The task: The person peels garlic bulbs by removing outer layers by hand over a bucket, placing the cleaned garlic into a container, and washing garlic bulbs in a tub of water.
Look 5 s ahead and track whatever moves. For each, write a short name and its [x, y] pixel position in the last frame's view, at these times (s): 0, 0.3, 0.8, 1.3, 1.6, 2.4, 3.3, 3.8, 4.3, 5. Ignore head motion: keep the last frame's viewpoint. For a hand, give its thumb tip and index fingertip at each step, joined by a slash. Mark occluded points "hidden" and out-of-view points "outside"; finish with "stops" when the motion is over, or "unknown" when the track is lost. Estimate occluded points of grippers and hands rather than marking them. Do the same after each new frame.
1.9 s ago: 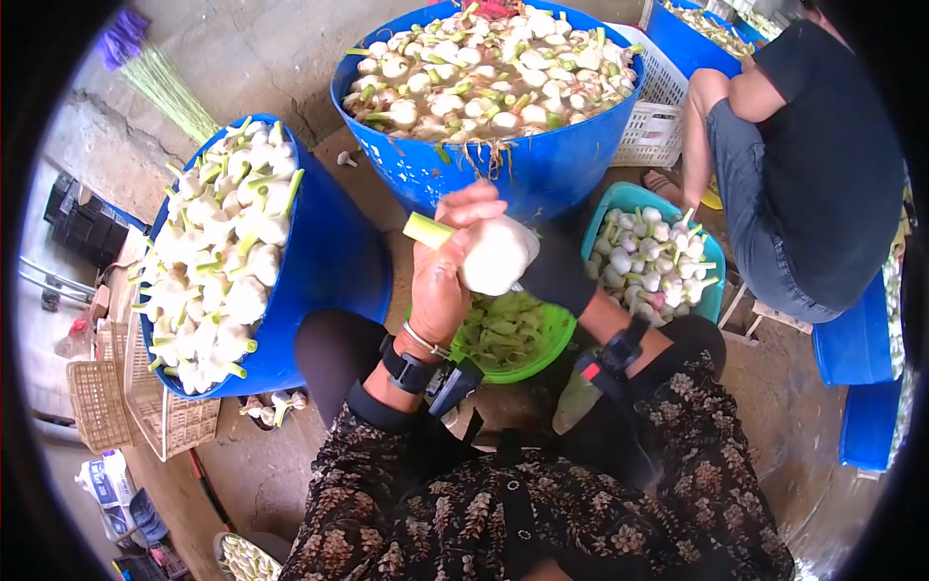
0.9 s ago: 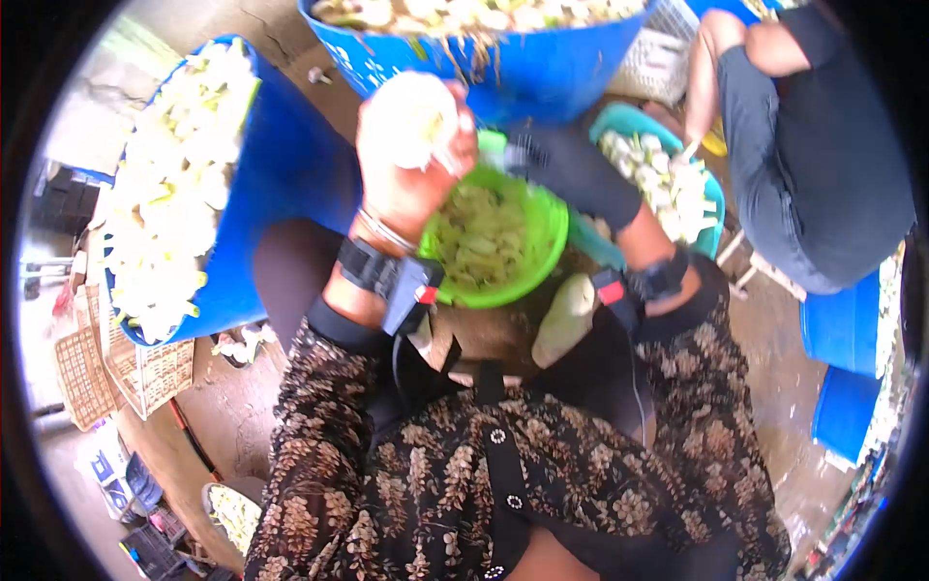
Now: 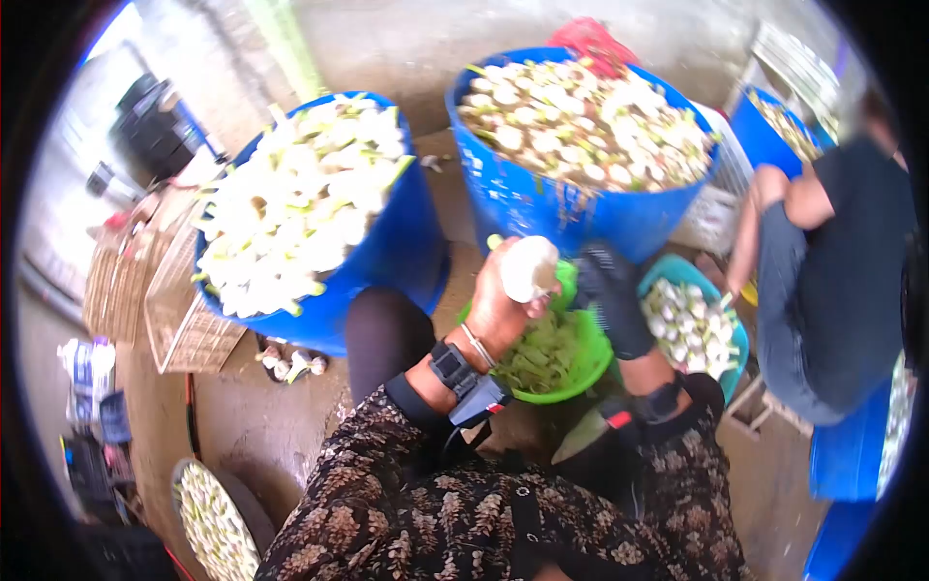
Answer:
large white garlic bulb with green stem: [528, 269] [355, 171] hidden hidden hidden hidden hidden hidden hidden hidden
white garlic bulb with green stem: [508, 138] [508, 138] [508, 138] [508, 138] [520, 159] [562, 239] [569, 245] [571, 260] [557, 257] [558, 267]
small paring knife: [551, 294] [542, 299] [544, 276] hidden hidden hidden hidden hidden hidden hidden
left hand: [502, 238]/[543, 251] [326, 149]/[354, 161] [320, 150]/[336, 147] [515, 190]/[520, 189] [497, 178]/[503, 178] [580, 257]/[562, 212] [583, 260]/[579, 223] [583, 260]/[578, 232] [578, 269]/[568, 233] [558, 288]/[566, 238]
right hand: [579, 256]/[578, 263] [550, 300]/[543, 289] [548, 277]/[545, 270] [551, 142]/[548, 141] [495, 133]/[501, 130] [587, 212]/[578, 201] [602, 252]/[594, 234] [598, 261]/[590, 248] [595, 261]/[583, 247] [592, 273]/[594, 269]

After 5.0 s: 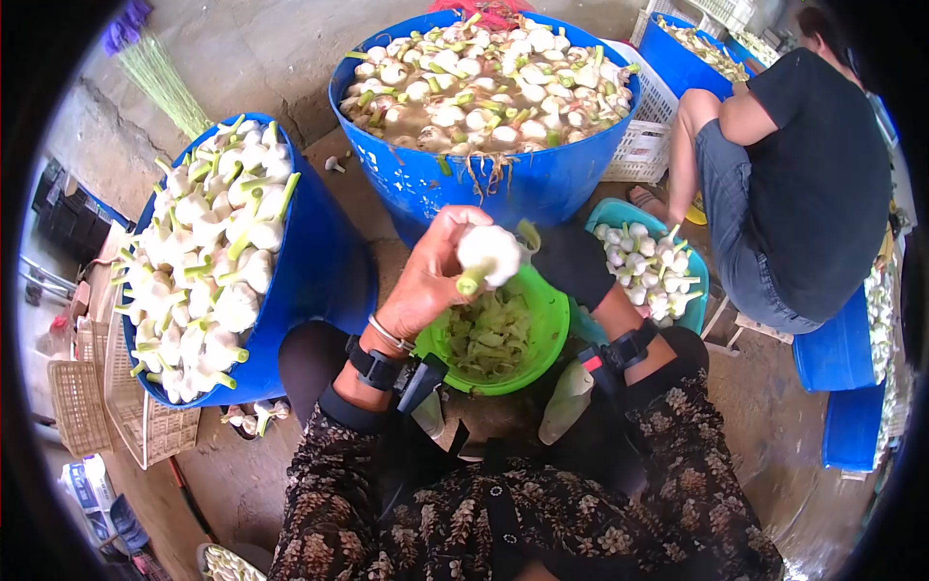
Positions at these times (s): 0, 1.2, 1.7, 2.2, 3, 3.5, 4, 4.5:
white garlic bulb with green stem: [489, 254] [455, 233] [453, 235] [413, 231] hidden hidden hidden hidden
left hand: [494, 285]/[489, 223] [434, 205]/[462, 205] [438, 210]/[456, 208] [391, 204]/[416, 205] [126, 196]/[126, 191] [466, 196]/[471, 190] [450, 185]/[455, 178] [464, 206]/[409, 148]
right hand: [529, 245]/[531, 239] [502, 247]/[508, 232] [483, 251]/[484, 247] [486, 316]/[468, 297] [477, 318]/[468, 308] [489, 274]/[482, 259] [490, 114]/[489, 99] [504, 100]/[503, 95]

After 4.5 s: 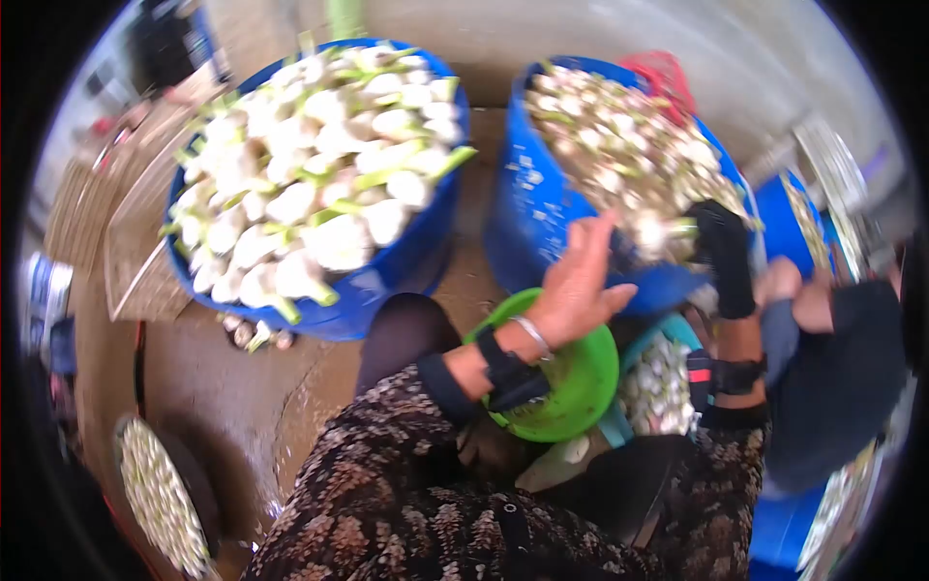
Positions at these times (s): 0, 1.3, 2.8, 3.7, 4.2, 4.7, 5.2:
white garlic bulb with green stem: [653, 232] [630, 314] [631, 337] [620, 343] [607, 315] [609, 322] [337, 67]
small paring knife: hidden [657, 363] hidden hidden hidden hidden [653, 300]
left hand: [625, 289]/[615, 214] [620, 276]/[645, 305] [627, 363]/[649, 308] [631, 308]/[637, 308] [611, 282]/[633, 286] [616, 288]/[630, 299] [364, 36]/[355, 20]
right hand: [691, 219]/[690, 212] [672, 334]/[661, 314] [636, 347]/[647, 320] [639, 365]/[638, 361] [598, 377]/[601, 361] [604, 379]/[606, 372] [655, 297]/[654, 292]

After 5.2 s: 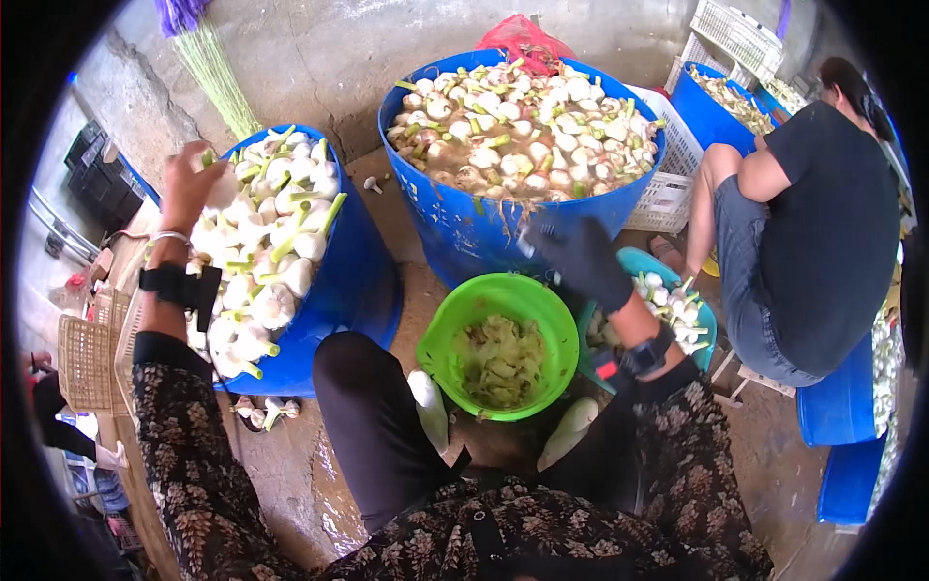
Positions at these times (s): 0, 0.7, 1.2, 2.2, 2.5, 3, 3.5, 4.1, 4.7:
white garlic bulb with long green stem: hidden hidden [541, 145] [521, 274] [523, 278] [517, 289] [524, 287] [532, 292] [516, 301]
left hand: [224, 155]/[215, 145] [492, 239]/[498, 236] [492, 221]/[496, 210] [526, 300]/[519, 247] [529, 301]/[523, 249] [494, 277]/[529, 273] [542, 297]/[536, 270] [554, 314]/[544, 273] [522, 322]/[520, 281]
right hand: [526, 241]/[529, 237] [506, 178]/[522, 156] [530, 164]/[543, 120] [547, 288]/[539, 259] [545, 285]/[535, 266] [563, 291]/[556, 262] [559, 289]/[552, 273] [571, 284]/[565, 280] [543, 305]/[544, 284]

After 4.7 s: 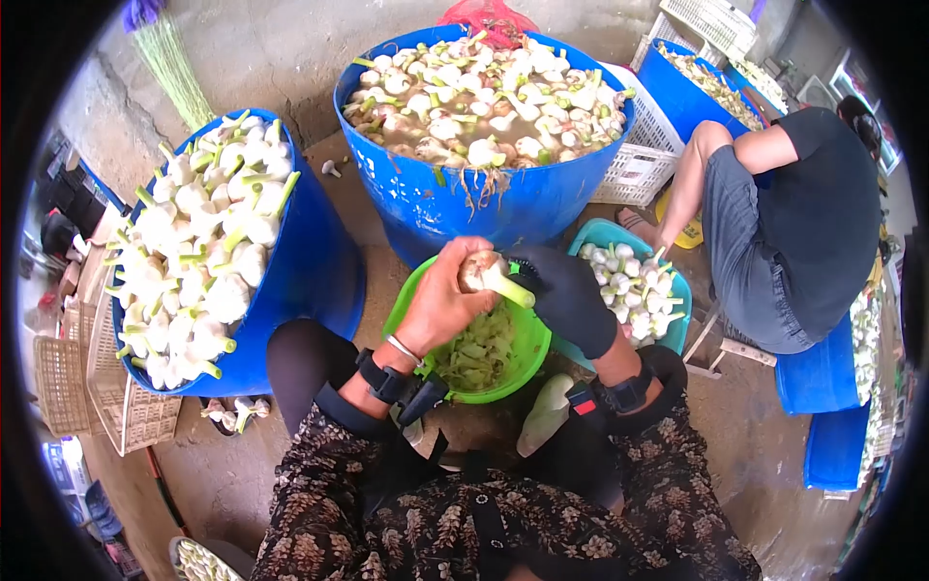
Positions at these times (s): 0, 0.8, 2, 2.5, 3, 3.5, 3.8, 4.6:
white garlic bulb with long green stem: [483, 273] [497, 262] [511, 329] [383, 250] hidden hidden hidden hidden
white garlic bulb with green stem: hidden hidden hidden hidden hidden [438, 129] [435, 120] [472, 231]
left hand: [491, 296]/[487, 252] [507, 281]/[501, 238] [492, 337]/[500, 264] [357, 248]/[369, 229] [205, 156]/[225, 151] [408, 190]/[415, 183] [405, 187]/[406, 173] [486, 254]/[468, 206]
right hand: [513, 276]/[513, 253] [533, 259]/[539, 251] [516, 249]/[519, 241] [480, 308]/[484, 304] [482, 250]/[480, 240] [450, 147]/[442, 113] [447, 111]/[440, 103] [505, 241]/[492, 212]

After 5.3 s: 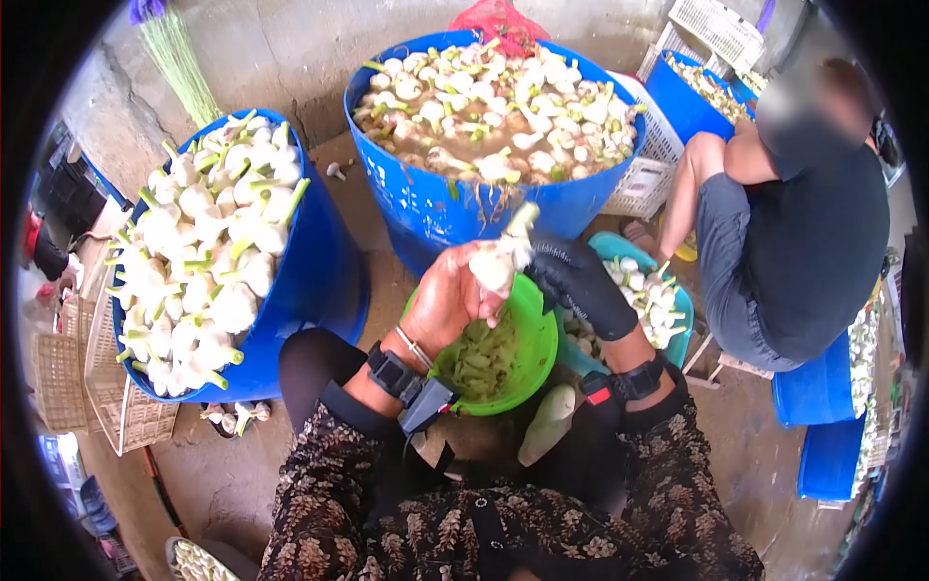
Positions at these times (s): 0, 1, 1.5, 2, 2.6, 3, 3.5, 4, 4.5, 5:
white garlic bulb with green stem: [495, 263] [496, 263] [490, 268] [503, 272] [511, 289] [500, 293] [505, 268] [521, 270] [511, 256] [514, 280]
small paring knife: hidden hidden hidden hidden hidden hidden [523, 287] [528, 246] hidden hidden
left hand: [472, 243]/[510, 258] [513, 267]/[499, 247] [502, 298]/[493, 235] [502, 296]/[511, 247] [476, 275]/[517, 244] [475, 300]/[495, 220] [495, 275]/[503, 241] [513, 283]/[516, 244] [500, 261]/[504, 226] [506, 276]/[517, 247]
right hand: [534, 260]/[522, 244] [531, 253]/[523, 245] [530, 270]/[534, 232] [532, 282]/[535, 270] [545, 241]/[545, 237] [506, 282]/[500, 265] [526, 279]/[519, 240] [541, 279]/[541, 244] [539, 267]/[545, 262] [534, 287]/[544, 261]

